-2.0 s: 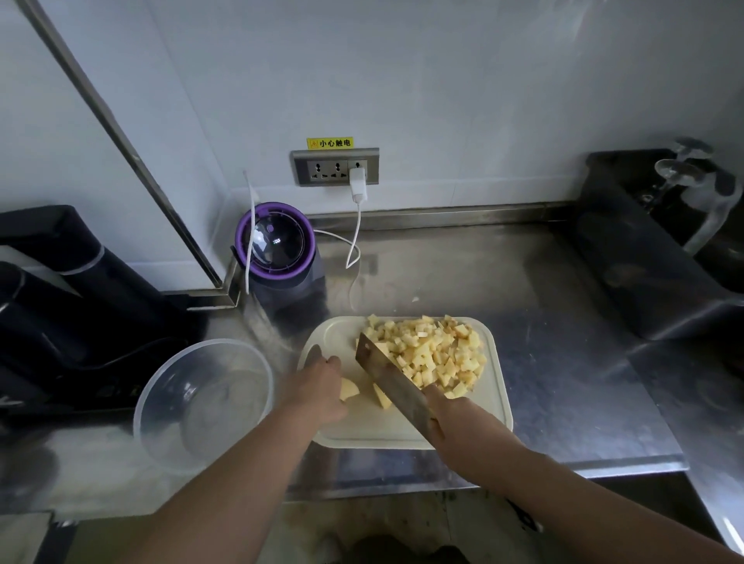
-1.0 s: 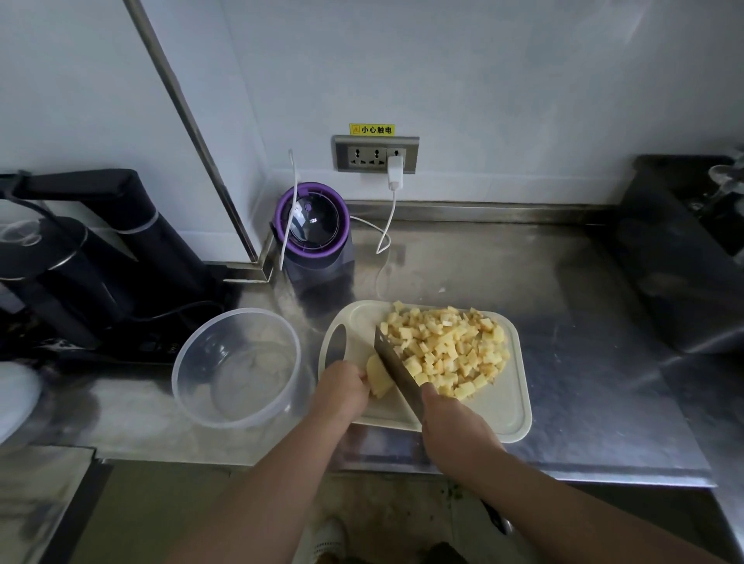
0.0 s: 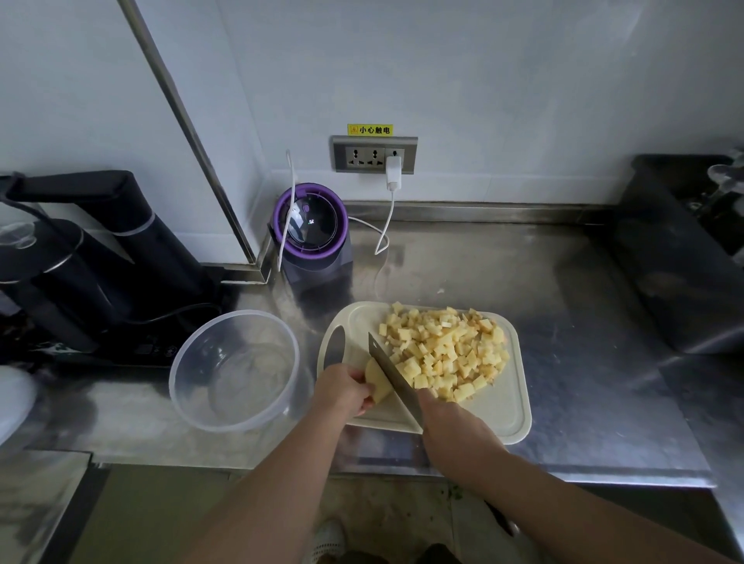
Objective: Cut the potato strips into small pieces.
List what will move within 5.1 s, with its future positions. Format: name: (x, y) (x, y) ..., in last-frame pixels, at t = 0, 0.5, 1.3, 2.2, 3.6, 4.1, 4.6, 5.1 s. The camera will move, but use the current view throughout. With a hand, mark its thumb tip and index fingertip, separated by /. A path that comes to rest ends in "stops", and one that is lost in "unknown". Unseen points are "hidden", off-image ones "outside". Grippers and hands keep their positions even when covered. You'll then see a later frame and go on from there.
cleaver with black handle: (403, 390) (404, 386) (397, 386) (394, 383) (391, 393) (391, 391) (386, 392) (400, 387)
left hand: (370, 389)/(372, 383) (372, 390)/(374, 382) (370, 390)/(374, 384) (364, 385)/(367, 385) (365, 394)/(371, 394) (364, 392)/(370, 387) (364, 393)/(367, 384) (345, 379)/(352, 370)
right hand: (422, 427)/(412, 397) (427, 423)/(415, 390) (415, 428)/(406, 389) (417, 418)/(405, 382) (408, 433)/(395, 389) (408, 429)/(396, 386) (404, 425)/(394, 393) (425, 422)/(412, 387)

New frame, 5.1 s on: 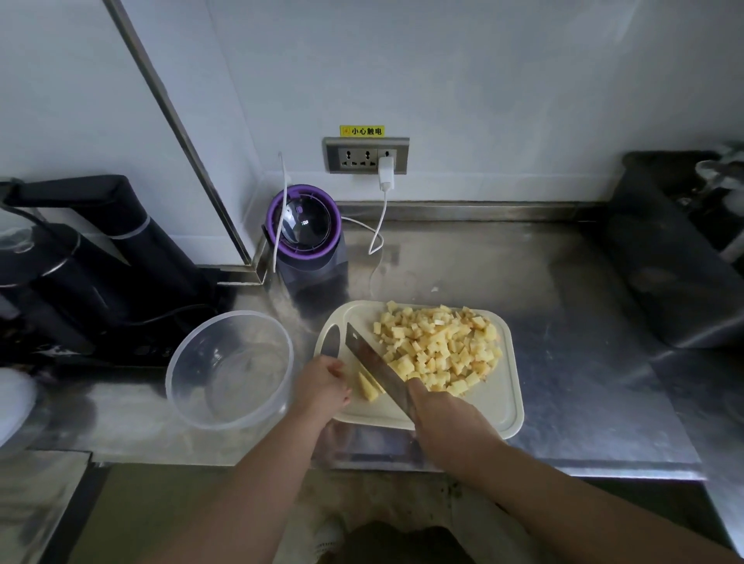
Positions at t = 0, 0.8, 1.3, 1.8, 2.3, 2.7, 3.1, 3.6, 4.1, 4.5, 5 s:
cleaver with black handle: (392, 384) (389, 392) (396, 384) (438, 357) (423, 382) (404, 417) (400, 428) (449, 412) (485, 384) (467, 376) (413, 391)
potato slice in strips: (369, 385) (369, 385) (369, 385) (371, 397) (372, 381) (368, 383) (370, 380) (372, 381) (371, 370) (376, 377) (370, 394)
left hand: (339, 377)/(345, 368) (379, 354)/(376, 375) (375, 299)/(387, 308) (366, 387)/(381, 378) (370, 400)/(363, 397) (363, 397)/(361, 412) (356, 400)/(357, 407) (375, 399)/(373, 393) (435, 391)/(422, 372) (364, 377)/(379, 353) (366, 399)/(360, 381)
right hand: (416, 418)/(404, 384) (398, 427)/(385, 392) (424, 413)/(406, 378) (468, 383)/(450, 342) (448, 412)/(437, 373) (435, 451)/(416, 416) (426, 457)/(412, 429) (472, 419)/(458, 403) (514, 397)/(497, 381) (491, 390)/(479, 372) (437, 414)/(426, 390)

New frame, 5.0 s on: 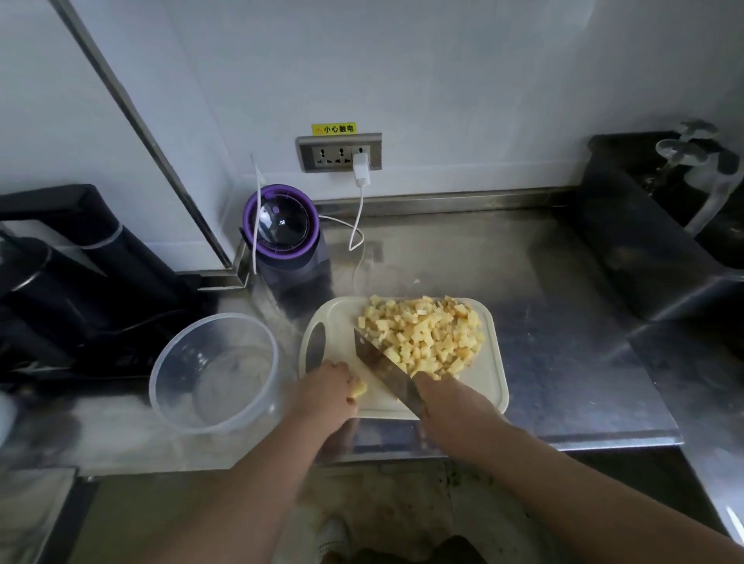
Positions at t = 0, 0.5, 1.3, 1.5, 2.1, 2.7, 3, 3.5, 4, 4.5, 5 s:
cleaver with black handle: (398, 381) (367, 393) (371, 379) (369, 380) (361, 371) (343, 385) (342, 383) (398, 328) (489, 311) (542, 306) (550, 333)
potato slice in strips: (357, 388) (350, 391) (357, 378) (355, 379) (352, 381) (347, 385) (351, 380) (353, 364) hidden hidden hidden
left hand: (353, 394)/(346, 377) (349, 398)/(339, 386) (358, 378)/(349, 368) (359, 377)/(349, 370) (359, 385)/(346, 369) (351, 386)/(345, 381) (346, 388)/(344, 383) (358, 361)/(352, 351) (373, 342)/(376, 334) (376, 351)/(382, 341) (330, 374)/(318, 360)
right hand: (422, 402)/(410, 380) (400, 433)/(388, 402) (402, 417)/(392, 379) (405, 418)/(391, 378) (405, 409)/(389, 376) (390, 425)/(378, 387) (387, 429)/(379, 395) (437, 363)/(426, 347) (514, 349)/(510, 321) (544, 366)/(541, 328) (496, 367)/(492, 365)

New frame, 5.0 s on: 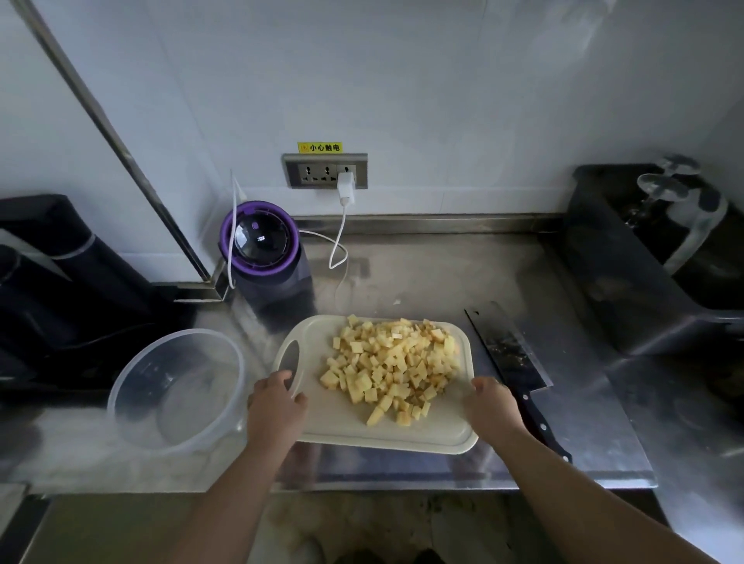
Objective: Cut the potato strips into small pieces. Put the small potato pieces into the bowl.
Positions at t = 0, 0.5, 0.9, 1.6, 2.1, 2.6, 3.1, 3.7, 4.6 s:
cream cutting board: (375, 383) (374, 386) (422, 368) (458, 375) (456, 378) (476, 336) (370, 256) (228, 290) (365, 308)
clear plastic bowl: (177, 392) (177, 392) (175, 392) (282, 386) (282, 386) (282, 386) (282, 386) (294, 392) (416, 391)
pile of diced potato: (393, 366) (391, 368) (441, 354) (476, 366) (476, 369) (497, 329) (394, 240) (245, 273) (384, 300)
left hand: (301, 395)/(290, 379) (295, 400)/(293, 381) (282, 378)/(294, 356) (374, 411)/(395, 398) (431, 419)/(422, 402) (442, 378)/(434, 351) (331, 306)/(334, 276) (196, 341)/(197, 313) (316, 341)/(329, 314)
right hand: (470, 395)/(468, 392) (468, 413)/(460, 397) (499, 418)/(500, 403) (506, 445)/(512, 432) (498, 453)/(511, 438) (515, 420)/(529, 406) (453, 343)/(439, 332) (350, 387)/(347, 381) (466, 306)/(456, 295)

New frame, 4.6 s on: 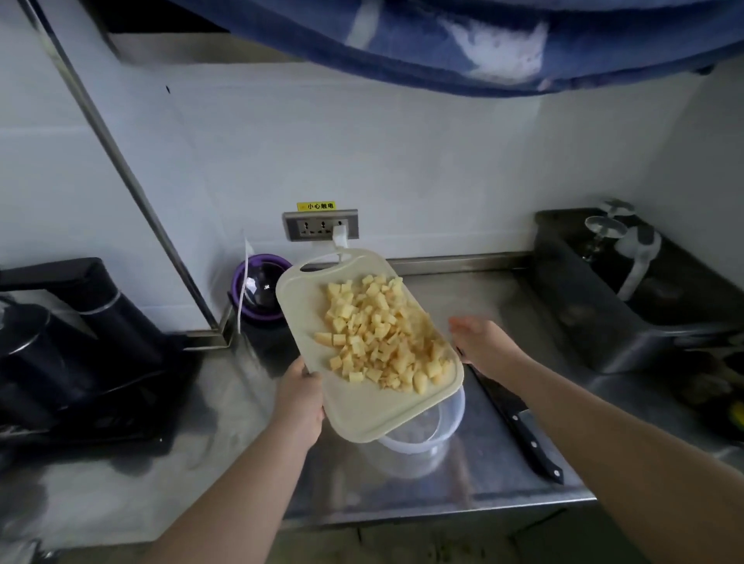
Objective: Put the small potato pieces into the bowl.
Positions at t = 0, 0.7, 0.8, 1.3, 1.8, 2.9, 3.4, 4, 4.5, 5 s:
pile of diced potato: (382, 334) (373, 341) (372, 341) stops
left hand: (324, 375)/(334, 349) (297, 364)/(310, 342) (296, 360)/(302, 338) (296, 363)/(297, 342) (295, 361)/(295, 340) (292, 365)/(296, 340) (292, 365)/(297, 340) (291, 361)/(297, 336) stops
right hand: (453, 336)/(444, 327) (441, 356)/(419, 345) (441, 359)/(418, 348) (449, 346)/(433, 346) (440, 369)/(419, 377) (397, 313)/(393, 323) (416, 316)/(401, 313) (418, 345)/(404, 348) (438, 333)/(419, 339) (413, 343)/(402, 352)

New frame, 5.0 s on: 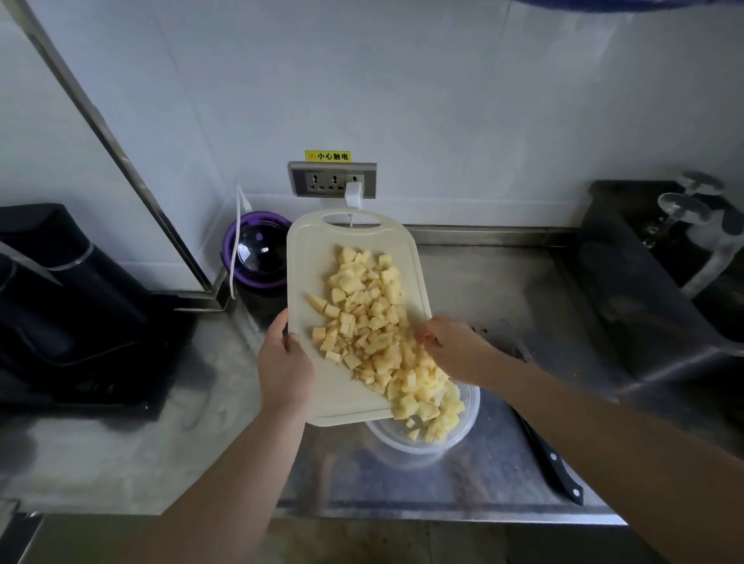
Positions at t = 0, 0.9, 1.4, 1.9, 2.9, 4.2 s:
cream cutting board: (360, 316) (361, 314) (359, 312) (359, 308) (351, 309) (371, 300)
pile of diced potato: (374, 328) (368, 327) (367, 320) (367, 319) (352, 320) (375, 291)
left hand: (286, 337)/(293, 307) (285, 337)/(289, 308) (284, 333)/(288, 304) (284, 332)/(287, 303) (276, 332)/(282, 302) (296, 322)/(300, 292)
right hand: (428, 332)/(414, 340) (370, 294)/(372, 274) (406, 355)/(405, 348) (421, 296)/(404, 293) (418, 360)/(411, 361) (385, 406)/(373, 379)

